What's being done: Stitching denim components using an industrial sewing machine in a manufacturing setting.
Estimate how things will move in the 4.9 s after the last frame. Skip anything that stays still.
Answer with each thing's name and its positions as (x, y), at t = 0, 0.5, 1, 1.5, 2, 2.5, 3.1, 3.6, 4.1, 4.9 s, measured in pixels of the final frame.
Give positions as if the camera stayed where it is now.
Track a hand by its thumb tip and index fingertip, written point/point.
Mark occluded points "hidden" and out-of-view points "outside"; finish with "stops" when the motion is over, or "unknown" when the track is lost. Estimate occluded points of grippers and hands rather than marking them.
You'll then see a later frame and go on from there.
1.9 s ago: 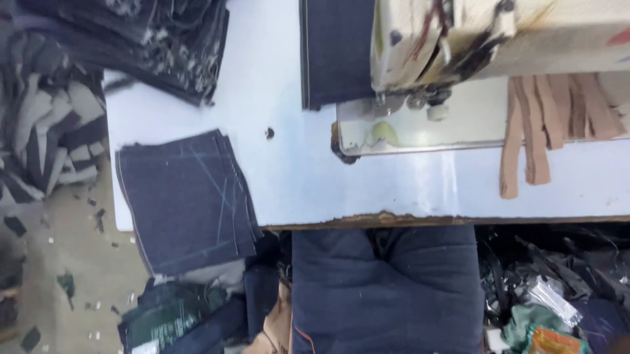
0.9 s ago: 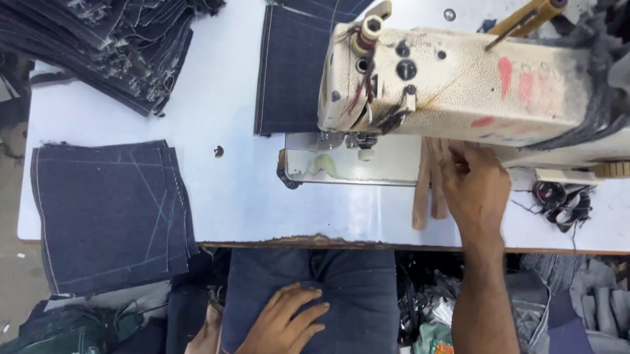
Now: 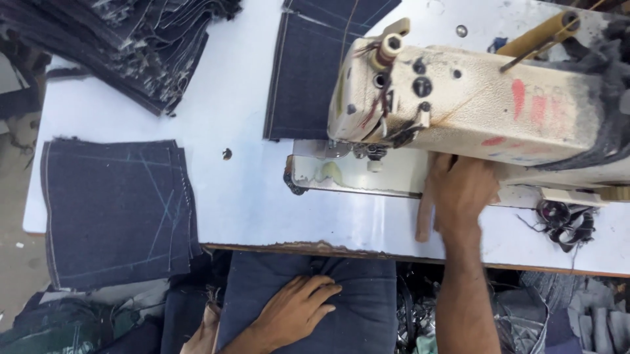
tan fabric strip: hidden hidden hidden hidden hidden hidden (431, 265) (335, 207) (319, 209) (309, 225)
left hand: (332, 310)/(339, 289) (338, 307)/(343, 287) (338, 305)/(341, 284) (337, 305)/(342, 282) (339, 302)/(343, 280) (422, 208)/(436, 184) (432, 197)/(438, 165) (329, 193)/(335, 166) (317, 169)/(324, 152) (74, 215)/(44, 201)
right hand: (443, 148)/(458, 151) (432, 151)/(456, 141) (443, 153)/(453, 149) (442, 152)/(448, 147) (443, 144)/(445, 150) (463, 141)/(461, 139) (458, 248)/(457, 240) (338, 210)/(340, 194) (316, 213)/(317, 188) (303, 226)/(308, 194)

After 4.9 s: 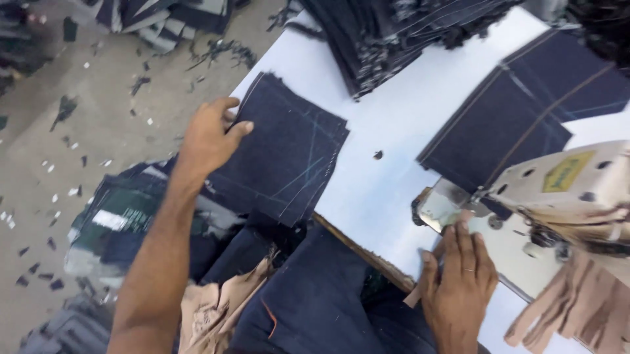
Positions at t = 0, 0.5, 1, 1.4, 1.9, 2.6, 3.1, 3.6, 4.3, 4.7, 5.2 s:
chalk-marked denim pocket piece: (276, 149) (280, 150) (302, 146) (407, 212) (419, 237) (443, 245) (436, 242) (437, 238) (437, 236) (440, 227) (441, 223)
tan fabric strip: (437, 256) (438, 256) (451, 249) (451, 245) (481, 203) (484, 199) hidden hidden hidden hidden hidden
left hand: (250, 123)/(234, 98) (259, 117)/(245, 89) (280, 106)/(272, 93) (401, 184)/(398, 152) (448, 208)/(464, 184) (471, 206)/(483, 202) (466, 200)/(480, 199) (469, 197)/(480, 197) (451, 223)/(471, 208) (458, 231)/(476, 204) (462, 227)/(479, 200)
right hand: (430, 252)/(454, 229) (430, 257)/(454, 230) (436, 253)/(464, 230) (438, 248)/(469, 223) (433, 248)/(464, 226) (428, 253)/(453, 226) (432, 252)/(454, 228) (431, 255)/(447, 233) (431, 258)/(454, 228) (476, 252)/(501, 233) (457, 236)/(478, 215)

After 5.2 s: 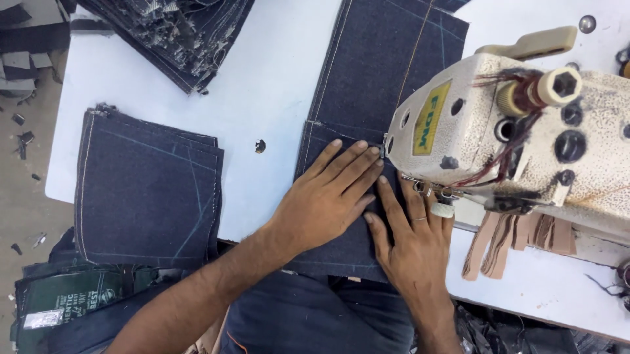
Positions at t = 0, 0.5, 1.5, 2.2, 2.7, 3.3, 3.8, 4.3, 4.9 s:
chalk-marked denim pocket piece: (354, 202) (356, 203) (363, 202) (365, 205) (364, 204) (364, 194) (362, 179) (368, 134) (379, 90)
left hand: (372, 200)/(376, 164) (373, 196)/(379, 164) (346, 271)/(353, 256) (346, 270)/(351, 257) (352, 267)/(353, 253) (349, 266)/(352, 256) (345, 259)/(358, 246) (355, 214)/(367, 204) (373, 155)/(378, 143)
right hand: (370, 213)/(383, 181) (374, 209)/(386, 176) (360, 293)/(365, 278) (355, 293)/(364, 276) (353, 291)/(362, 275) (356, 289)/(375, 267) (355, 284)/(371, 256) (363, 245)/(379, 216) (375, 184)/(394, 159)

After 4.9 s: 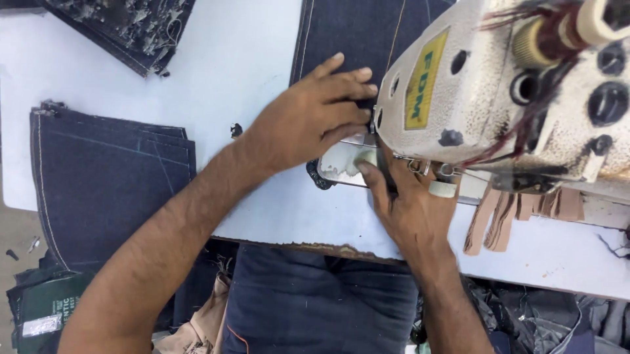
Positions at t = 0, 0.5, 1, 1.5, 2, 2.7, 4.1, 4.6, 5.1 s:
chalk-marked denim pocket piece: (359, 61) (352, 48) (358, 47) stops
chalk-marked denim pocket piece: (106, 187) (106, 187) (106, 187) (106, 187) (106, 187) (106, 187) (106, 187) (106, 187) (118, 209)
tan fabric strip: hidden hidden hidden hidden hidden (543, 197) (369, 233) (354, 224) (350, 229)
left hand: (360, 136)/(365, 122) (347, 154)/(352, 144) (339, 241)/(343, 225) (343, 237)/(345, 217) (341, 239)/(343, 218) (361, 256)/(365, 229) (380, 176)/(401, 157) (88, 185)/(26, 165) (76, 180)/(33, 173)
right hand: (364, 167)/(383, 138) (394, 186)/(414, 165) (547, 175)/(554, 168) (517, 157)/(542, 149) (516, 157)/(544, 140) (556, 194)/(561, 195) (365, 230)/(363, 203) (341, 234)/(357, 195) (339, 239)/(359, 194)

